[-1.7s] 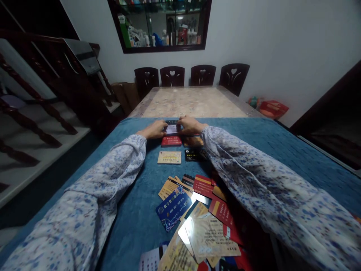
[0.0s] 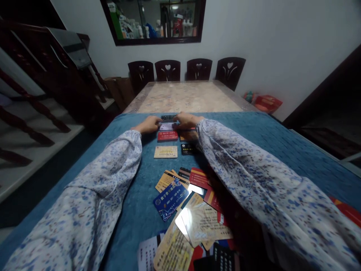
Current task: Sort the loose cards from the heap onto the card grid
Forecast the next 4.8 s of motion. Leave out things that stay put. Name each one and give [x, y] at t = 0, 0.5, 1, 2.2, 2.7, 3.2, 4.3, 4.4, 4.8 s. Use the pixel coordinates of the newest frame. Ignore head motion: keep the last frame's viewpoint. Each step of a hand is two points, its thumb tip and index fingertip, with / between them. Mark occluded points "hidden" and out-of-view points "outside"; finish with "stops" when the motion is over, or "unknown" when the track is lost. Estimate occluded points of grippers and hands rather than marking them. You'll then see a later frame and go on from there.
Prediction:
red card with gold stripe: hidden hidden [256, 173] [249, 165] [242, 166] [234, 174] [231, 174] [230, 175] [233, 173]
left hand: [159, 126]/[163, 126] [168, 124]/[170, 127] [191, 140]/[194, 142] [235, 169]/[241, 168] [235, 171]/[239, 166] [228, 179]/[235, 168] [222, 182]/[220, 180] [221, 181]/[219, 181] [220, 172]/[219, 179]
right hand: [175, 128]/[174, 125] [185, 125]/[184, 127] [204, 138]/[204, 142] [249, 167]/[252, 168] [243, 173]/[237, 171] [239, 175]/[225, 169] [236, 180]/[230, 173] [236, 181]/[229, 173] [239, 171]/[229, 169]

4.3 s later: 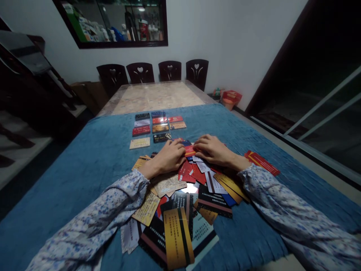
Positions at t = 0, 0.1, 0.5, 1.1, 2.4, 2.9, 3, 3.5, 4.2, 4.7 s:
red card with gold stripe: [190, 151] [189, 151] [189, 149] [186, 144] [186, 142] [185, 139] [184, 137] [166, 124] [159, 117] [160, 120]
left hand: [185, 158]/[185, 158] [184, 158]/[184, 158] [181, 150]/[182, 156] [178, 148]/[184, 144] [177, 147]/[181, 139] [174, 145]/[179, 135] [172, 144]/[177, 133] [159, 133]/[162, 121] [153, 123]/[154, 123] [153, 125]/[156, 124]
right hand: [194, 154]/[192, 152] [194, 155]/[191, 152] [196, 148]/[190, 148] [198, 144]/[188, 138] [194, 146]/[188, 135] [192, 143]/[188, 133] [191, 142]/[187, 131] [176, 130]/[171, 120] [166, 122]/[166, 120] [166, 124]/[166, 121]

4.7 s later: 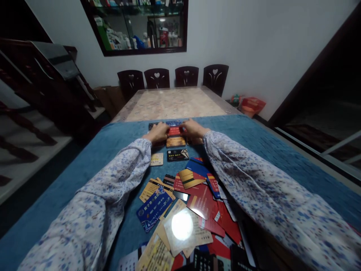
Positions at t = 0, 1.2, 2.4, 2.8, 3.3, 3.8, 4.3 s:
black card with white text: [230, 184] [230, 184] [230, 184] [230, 184] [229, 185] [220, 181] [217, 181]
left hand: [167, 135]/[170, 134] [169, 135]/[170, 134] [186, 149]/[192, 149] [208, 169]/[213, 167] [223, 189]/[233, 182] [216, 189]/[221, 183] [207, 190]/[213, 184]
right hand: [181, 135]/[181, 132] [182, 134]/[182, 133] [211, 144]/[212, 148] [225, 162]/[224, 163] [233, 182]/[231, 180] [228, 193]/[224, 184] [229, 195]/[220, 184]

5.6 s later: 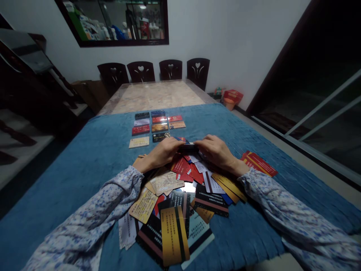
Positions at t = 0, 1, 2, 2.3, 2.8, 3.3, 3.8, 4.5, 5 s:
black card with white text: [188, 148] [190, 143] [187, 147] [186, 147] [186, 145] [186, 144] [176, 132] [143, 115] [140, 113]
left hand: [176, 149]/[186, 146] [177, 149]/[182, 148] [179, 148]/[186, 143] [175, 147]/[183, 142] [177, 151]/[183, 140] [177, 149]/[182, 139] [168, 140]/[173, 127] [139, 124]/[142, 115] [137, 121]/[139, 115]
right hand: [199, 146]/[193, 146] [198, 144]/[196, 145] [192, 147]/[187, 144] [193, 149]/[187, 143] [193, 150]/[187, 140] [192, 149]/[187, 138] [186, 138]/[181, 127] [154, 121]/[152, 114] [150, 119]/[148, 114]

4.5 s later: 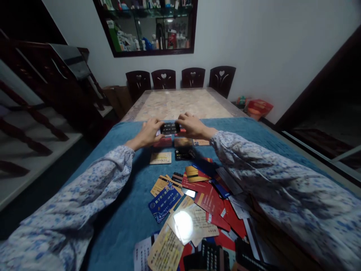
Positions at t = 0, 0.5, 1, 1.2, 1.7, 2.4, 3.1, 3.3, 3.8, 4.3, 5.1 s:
black card with white text: [170, 129] [164, 124] stops
left hand: [162, 136]/[165, 125] [159, 130]/[161, 123] [159, 130]/[161, 125] [159, 130]/[162, 126] [159, 130]/[161, 129] [158, 126]/[161, 122] [169, 126]/[173, 126] [174, 130]/[178, 130] [193, 149]/[199, 150] [224, 181]/[228, 175] [224, 189]/[214, 182]
right hand: [178, 134]/[176, 125] [172, 129]/[170, 123] [170, 129]/[169, 124] [171, 128]/[170, 125] [171, 128]/[170, 126] [172, 125]/[170, 120] [190, 125]/[188, 127] [197, 128]/[195, 131] [219, 149]/[219, 152] [230, 167]/[225, 168] [231, 177]/[221, 172]

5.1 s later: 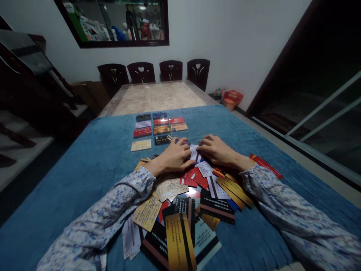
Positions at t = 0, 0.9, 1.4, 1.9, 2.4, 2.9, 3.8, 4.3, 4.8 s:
lavender card with dark stripe: [195, 154] [192, 155] [192, 156] [190, 151] [190, 146] [188, 146] [189, 145] [190, 143] [187, 140]
left hand: [195, 162]/[188, 159] [190, 164]/[184, 162] [185, 163]/[182, 165] [181, 156]/[183, 161] [179, 146]/[182, 149] [178, 146]/[186, 143] [178, 151]/[184, 142] [178, 148]/[183, 140] [177, 145]/[179, 136]
right hand: [201, 153]/[195, 151] [198, 156]/[193, 153] [197, 161]/[191, 155] [196, 153]/[193, 152] [197, 145]/[192, 143] [196, 146]/[192, 143] [195, 149]/[191, 138] [196, 147]/[191, 136] [194, 144]/[190, 133]

